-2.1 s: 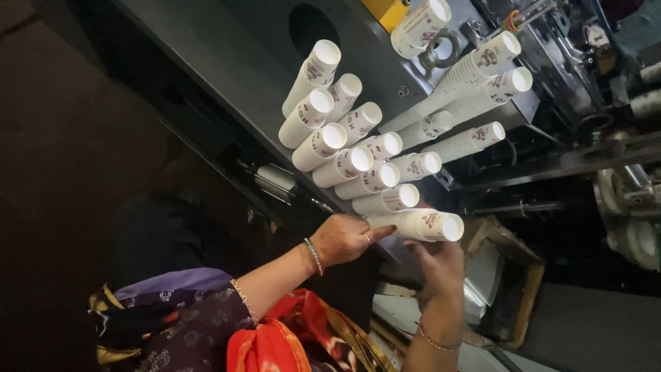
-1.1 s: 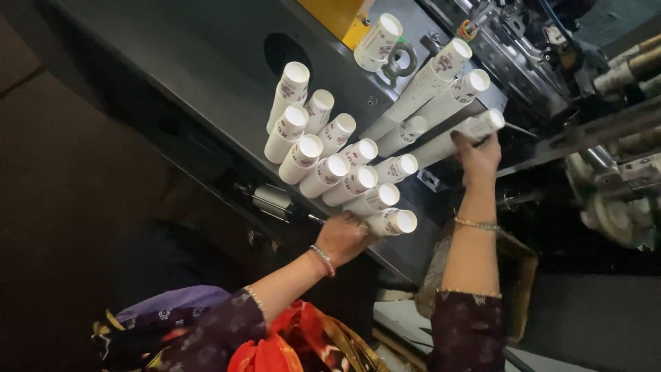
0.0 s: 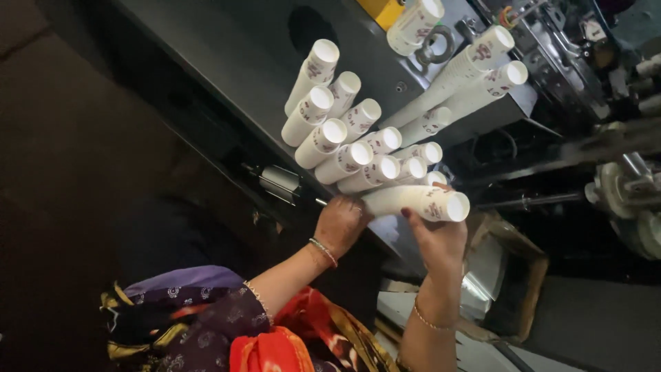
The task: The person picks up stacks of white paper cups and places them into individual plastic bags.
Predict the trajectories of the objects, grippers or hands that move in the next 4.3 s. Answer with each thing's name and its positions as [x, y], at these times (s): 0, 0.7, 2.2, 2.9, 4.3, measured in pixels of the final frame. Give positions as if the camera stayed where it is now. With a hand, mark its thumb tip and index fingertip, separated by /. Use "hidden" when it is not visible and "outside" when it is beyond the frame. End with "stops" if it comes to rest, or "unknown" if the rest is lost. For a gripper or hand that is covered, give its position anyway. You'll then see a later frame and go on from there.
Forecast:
short stack of white paper cups: [439, 205] [433, 191] hidden hidden hidden
medium stack of white paper cups: [405, 200] [407, 192] [392, 194] stops
stack of white paper cups: [426, 125] [426, 125] [444, 212] [434, 221] [410, 215]
tall stack of white paper cups: [478, 95] [478, 95] [478, 95] [478, 95] [496, 79]
left hand: [372, 222]/[363, 206] [380, 200]/[371, 211] [374, 217]/[366, 217] [401, 229]/[386, 233] [396, 232]/[383, 225]
right hand: [405, 214]/[430, 187] [397, 201]/[420, 175] [441, 227]/[457, 207] [416, 232]/[430, 218] [479, 81]/[512, 52]

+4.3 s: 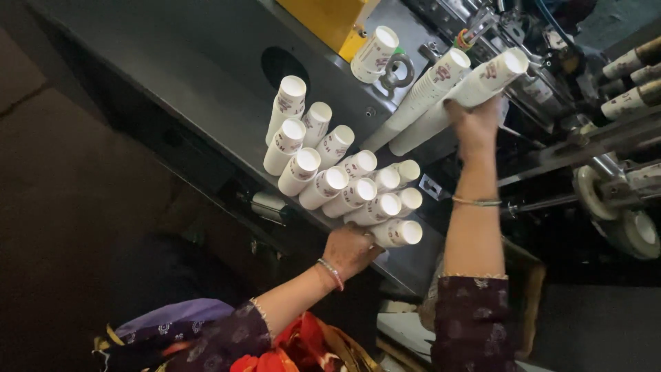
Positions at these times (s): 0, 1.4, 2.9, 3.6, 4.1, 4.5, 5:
tall stack of white paper cups: [460, 100] [427, 232] [399, 250] [401, 248] [444, 259] [451, 215] [452, 219]
short stack of white paper cups: hidden hidden hidden hidden [379, 246] [405, 244] [405, 244]
left hand: [382, 252]/[369, 245] [368, 209]/[366, 195] [351, 242]/[343, 247] [379, 254]/[373, 250] [380, 259]/[374, 259] [366, 282]/[353, 289] [360, 290]/[351, 296]
right hand: [446, 102]/[473, 75] [392, 235]/[399, 211] [368, 261]/[377, 245] [397, 264]/[411, 236] [421, 261]/[438, 237] [431, 229]/[446, 216] [471, 268]/[475, 268]

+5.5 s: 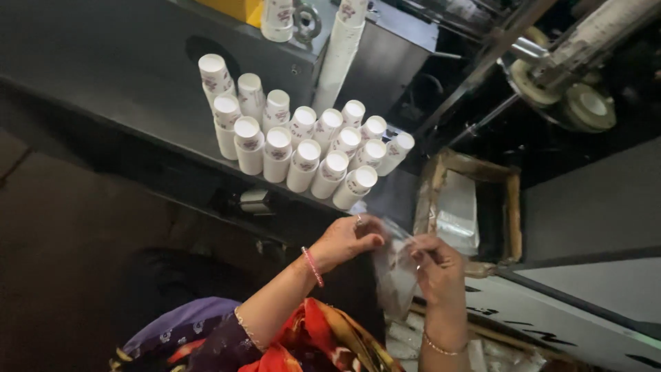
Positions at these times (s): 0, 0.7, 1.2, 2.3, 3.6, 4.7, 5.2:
short stack of white paper cups: [354, 187] [354, 187] [354, 187] [355, 220] hidden hidden hidden
clear plastic bag: [396, 269] [364, 265] [364, 270] [351, 221] hidden hidden hidden
left hand: [382, 239]/[384, 232] [348, 235]/[351, 241] [348, 245]/[354, 234] [332, 219]/[329, 215] [367, 240]/[365, 236] [338, 246]/[343, 243] [341, 242]/[349, 234]
right hand: [413, 251]/[415, 249] [387, 251]/[388, 249] [359, 252]/[362, 250] [361, 206]/[361, 203] [359, 286]/[351, 251] [369, 197]/[375, 178] [386, 254]/[380, 255]

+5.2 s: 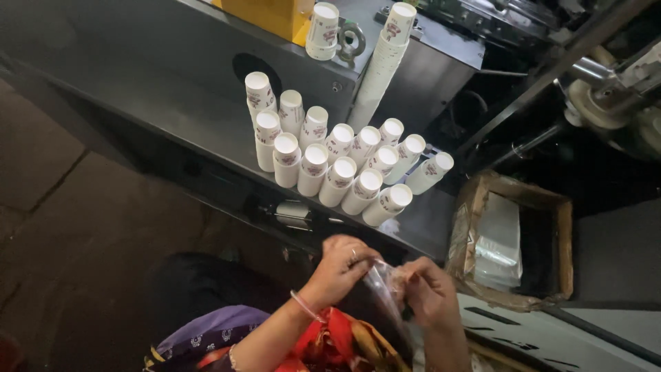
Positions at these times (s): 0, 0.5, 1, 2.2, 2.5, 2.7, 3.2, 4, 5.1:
short stack of white paper cups: [387, 205] [387, 205] [394, 215] outside hidden hidden hidden hidden hidden
clear plastic bag: [388, 292] [389, 282] [395, 230] outside hidden hidden hidden hidden hidden
bundle of clear plastic bags: [498, 242] [498, 242] [498, 242] [498, 242] [498, 242] [498, 242] [484, 237] [530, 246] [508, 244]
left hand: [368, 263]/[376, 256] [388, 286]/[383, 279] [368, 222]/[371, 220] [374, 256]/[380, 255] [378, 263]/[382, 265] [376, 264]/[380, 267] [372, 269]/[376, 272] [376, 277]/[379, 278] [373, 275]/[376, 277]
right hand: [415, 281]/[409, 281] [382, 248]/[383, 253] [391, 213]/[395, 205] [570, 306]/[543, 287] [495, 221]/[496, 217] [484, 228]/[482, 220] [500, 201]/[498, 199] [529, 234]/[533, 222] [487, 275]/[489, 240]

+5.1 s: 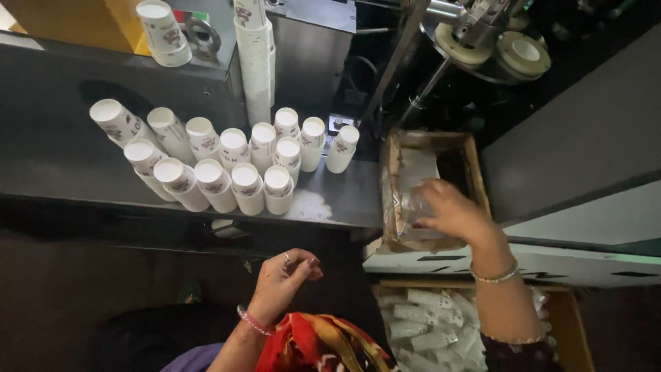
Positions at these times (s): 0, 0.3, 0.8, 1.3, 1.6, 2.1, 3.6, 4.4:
left hand: [311, 262]/[316, 263] [314, 265]/[318, 264] [314, 263]/[319, 264] [312, 262]/[317, 262] [312, 263]/[317, 263] [317, 256]/[321, 258] [312, 261]/[318, 261] [340, 272]/[344, 271]
right hand: [419, 222]/[413, 190] [413, 201]/[413, 178] [419, 198]/[413, 175] [425, 179]/[420, 176] [424, 182]/[420, 174] [468, 163]/[449, 151] [409, 157]/[409, 156] [404, 155]/[409, 152]

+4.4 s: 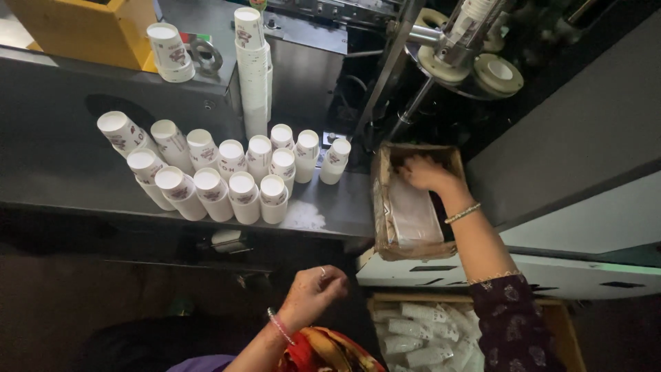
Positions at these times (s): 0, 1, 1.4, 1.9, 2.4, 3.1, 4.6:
bundle of clear plastic bags: [413, 210] [415, 225] [419, 223] [458, 158] [416, 195] stops
clear plastic bag: hidden hidden hidden hidden hidden [374, 256] [322, 277]
left hand: [341, 281]/[344, 281] [338, 286]/[342, 287] [412, 271]/[410, 270] [384, 271]/[385, 270] [374, 279]/[374, 277] [350, 221]/[358, 231] [315, 275]/[321, 251]
right hand: [401, 169]/[406, 166] [408, 210]/[413, 186] [418, 218]/[414, 205] [489, 177]/[484, 161] [411, 218]/[410, 199] [397, 250]/[382, 253] [319, 282]/[312, 263]

